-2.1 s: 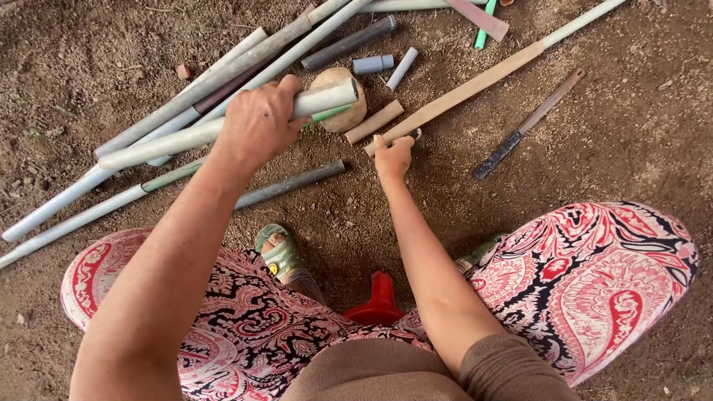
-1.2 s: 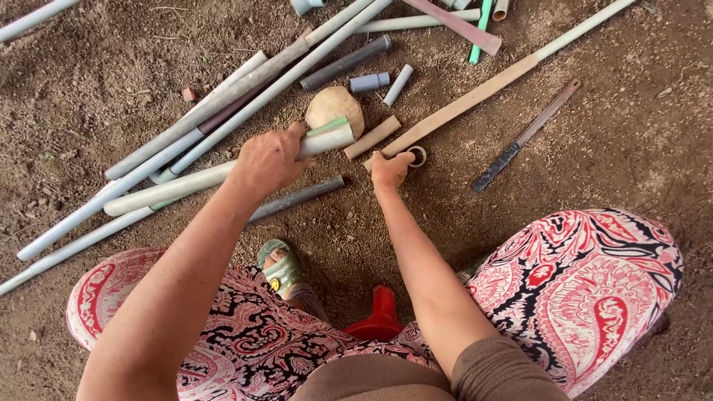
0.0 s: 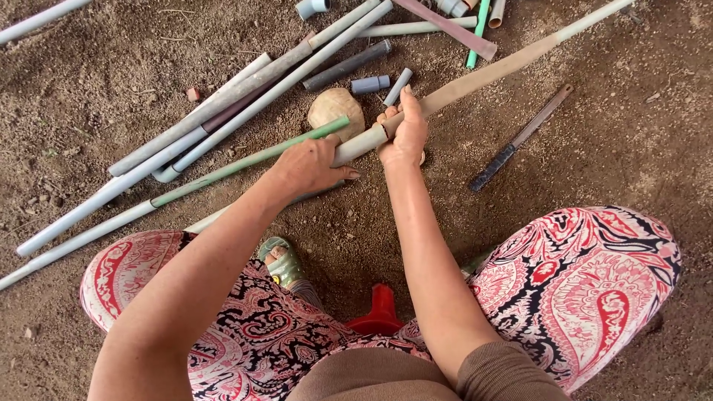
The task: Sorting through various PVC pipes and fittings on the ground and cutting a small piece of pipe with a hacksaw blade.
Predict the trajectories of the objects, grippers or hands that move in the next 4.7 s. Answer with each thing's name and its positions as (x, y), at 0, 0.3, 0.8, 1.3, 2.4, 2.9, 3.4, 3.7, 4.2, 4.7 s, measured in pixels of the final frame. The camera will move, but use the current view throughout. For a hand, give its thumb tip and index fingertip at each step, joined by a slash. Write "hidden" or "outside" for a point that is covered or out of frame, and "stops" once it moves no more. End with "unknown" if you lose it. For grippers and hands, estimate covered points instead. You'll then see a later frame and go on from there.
pale grey-green PVC pipe: (284, 182) (280, 183) (278, 186) (260, 183) (268, 180) stops
long tan pipe with pale green section: (499, 69) (497, 70) (488, 76) (478, 96) stops
light blue pipe with elbow fitting: (278, 89) (278, 89) (278, 89) (278, 89) (278, 89) (294, 105) (328, 72) outside (205, 47) (217, 55)
left hand: (357, 174)/(337, 151) (349, 172)/(326, 154) (338, 172)/(320, 159) (335, 190)/(328, 162) (303, 155)/(291, 122) (282, 151)/(266, 114) (305, 111)/(283, 89) outside outside outside/(187, 0)
right hand: (410, 84)/(405, 107) (405, 89)/(401, 111) (390, 98)/(394, 112) (387, 137)/(398, 150) (294, 101)/(287, 88) (310, 95)/(312, 84) (384, 66)/(390, 31) outside (374, 206)/(358, 163) (343, 206)/(360, 199)

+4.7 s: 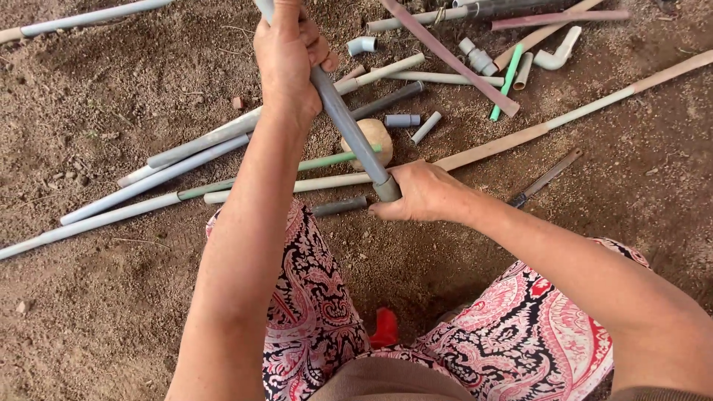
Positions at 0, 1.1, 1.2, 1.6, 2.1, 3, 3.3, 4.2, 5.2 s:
light blue pipe with elbow fitting: (306, 65) (301, 40) (296, 41) (296, 50) (444, 57) (335, 149) (225, 153) (242, 218) (242, 218)
left hand: outside/(297, 20) outside/(319, 30) outside/(315, 37) outside/(311, 47) (315, 109)/(287, 97) (273, 181)/(268, 153) (241, 177)/(228, 169) (343, 183)/(343, 130) (311, 162)/(327, 165)
right hand: (377, 212)/(394, 207) (364, 180)/(374, 176) (375, 167)/(382, 158) (372, 166)/(381, 152) (444, 98)/(466, 71) (431, 171)/(438, 129) (475, 178)/(476, 147) (437, 181)/(439, 159) (307, 124)/(291, 96)

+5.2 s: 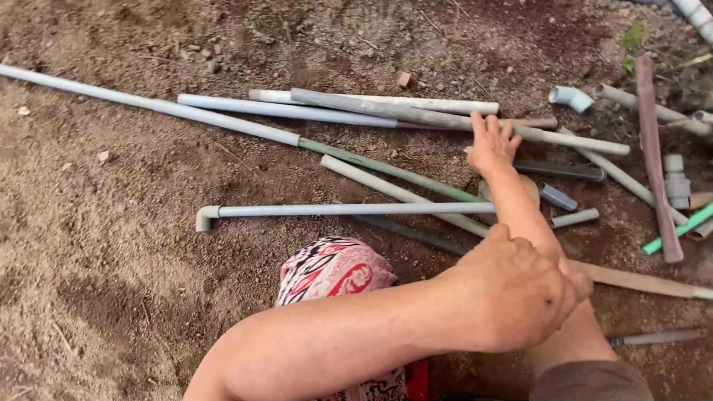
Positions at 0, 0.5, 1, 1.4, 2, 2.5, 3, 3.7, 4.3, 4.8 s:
long tan pipe with pale green section: (629, 280) (629, 280) (629, 280) (629, 280) (629, 280) (629, 280) (629, 280) (629, 280) (638, 285) (708, 310)
grey pipe with cream end: (457, 123) (432, 157) (446, 148) stops
pale blue pipe with maroon section: (356, 118) (356, 118) (363, 129) (370, 125) (403, 197) (329, 167) (342, 184) (344, 183) (376, 188) (377, 184)
left hand: (564, 295)/(558, 290) (529, 295)/(548, 286) (544, 318)/(553, 275) (538, 263)/(555, 226) (491, 300)/(515, 247) (400, 226)/(398, 212) (386, 223)/(386, 210) (477, 252)/(494, 228) (545, 262)/(566, 228) (536, 252)/(563, 222)
right hand: (469, 151)/(472, 113) (440, 159)/(447, 152) (472, 148)/(476, 143) (471, 160)/(493, 156) (527, 293)/(537, 276) (556, 279)/(562, 263) (533, 248)/(514, 257) (495, 249)/(491, 244) (517, 240)/(512, 258) (594, 251)/(580, 248)

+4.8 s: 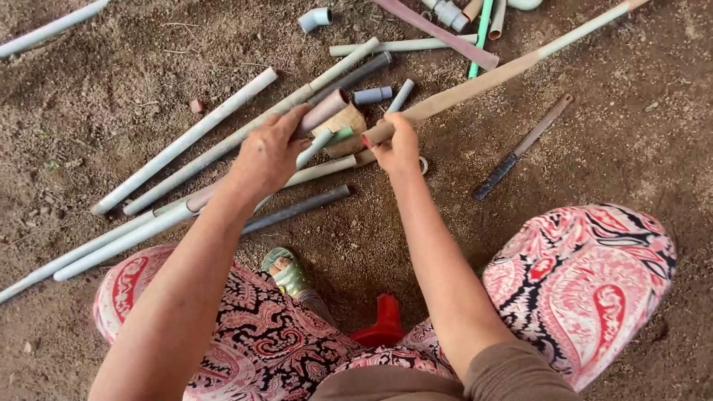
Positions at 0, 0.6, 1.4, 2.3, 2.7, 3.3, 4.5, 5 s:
long tan pipe with pale green section: (479, 85) (481, 66) (479, 72) (482, 71) (482, 69) (479, 70) (476, 71) (470, 78)
pale blue pipe with maroon section: (206, 195) (221, 211) (233, 219) (232, 215) (234, 214) (224, 215) stops
left hand: (310, 148)/(308, 112) (337, 154)/(332, 158) (358, 153)/(349, 156) (361, 139)/(361, 139) (352, 141)/(354, 140) (355, 143)/(352, 142) (363, 155)/(354, 140) (352, 174)/(337, 169)
right hand: (383, 111)/(389, 116) (408, 88)/(407, 103) (405, 95)/(406, 110) (394, 96)/(397, 112) (388, 95)/(393, 110) (387, 96)/(392, 112) (384, 96)/(388, 109) (378, 105)/(387, 119)

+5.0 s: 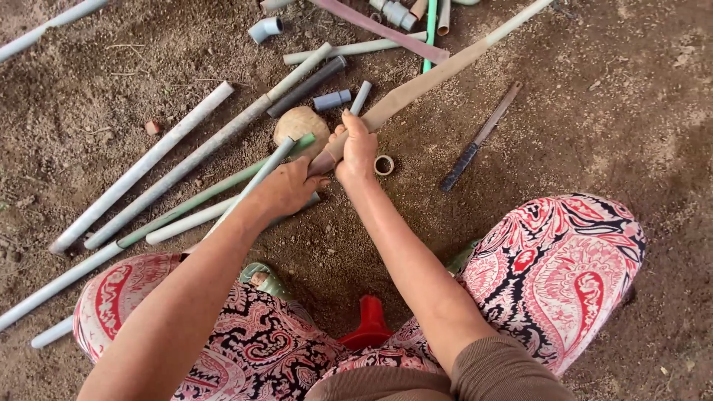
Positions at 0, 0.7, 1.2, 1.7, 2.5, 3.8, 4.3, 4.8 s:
long tan pipe with pale green section: (432, 78) (437, 66) (486, 50) (531, 15) outside outside outside outside
pale blue pipe with maroon section: (198, 247) (242, 208) (258, 210) (326, 174) (308, 124) (288, 111) (326, 110) (387, 77)
left hand: (326, 184)/(310, 180) (270, 223)/(264, 212) (275, 226)/(270, 203) (311, 200)/(299, 187) (304, 146)/(282, 126) (291, 134)/(288, 96) (241, 178)/(227, 151) (245, 161)/(235, 143)
right hand: (345, 111)/(355, 123) (333, 115)/(338, 125) (416, 85)/(407, 100) (483, 53)/(466, 66) (341, 131)/(341, 125) (351, 115)/(338, 90) (340, 123)/(328, 107) (405, 91)/(403, 78)

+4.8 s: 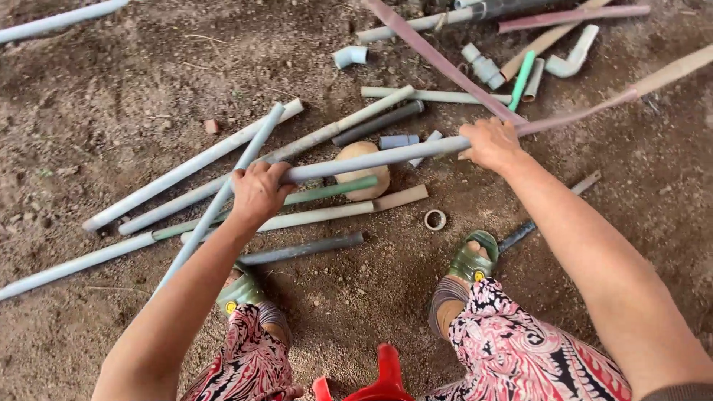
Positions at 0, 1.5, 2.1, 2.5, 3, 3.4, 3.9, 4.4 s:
pale grey-green PVC pipe: (281, 222) (281, 222) (281, 222) (281, 222) (281, 222) (269, 239) (241, 202) (163, 106)
light blue pipe with elbow fitting: (200, 231) (211, 227) (201, 168) (200, 139) stops
pale blue pipe with maroon section: (451, 145) (437, 160) stops
dark grey PVC pipe: (299, 250) (299, 250) (299, 250) (299, 250) (299, 250) (285, 250) (267, 210) (203, 141)
left hand: (291, 188)/(286, 169) (203, 240)/(211, 224) (205, 192)/(202, 184) (279, 271)/(271, 210) (266, 258)/(275, 239) (251, 248)/(268, 236) (223, 224)/(219, 198) (227, 205)/(221, 194)
right hand: (463, 156)/(463, 142) (441, 201)/(441, 190) (447, 198)/(450, 185) (440, 205)/(441, 193) (434, 212)/(434, 203) (438, 213)/(436, 205) (453, 214)/(453, 203) (436, 208)/(436, 200)

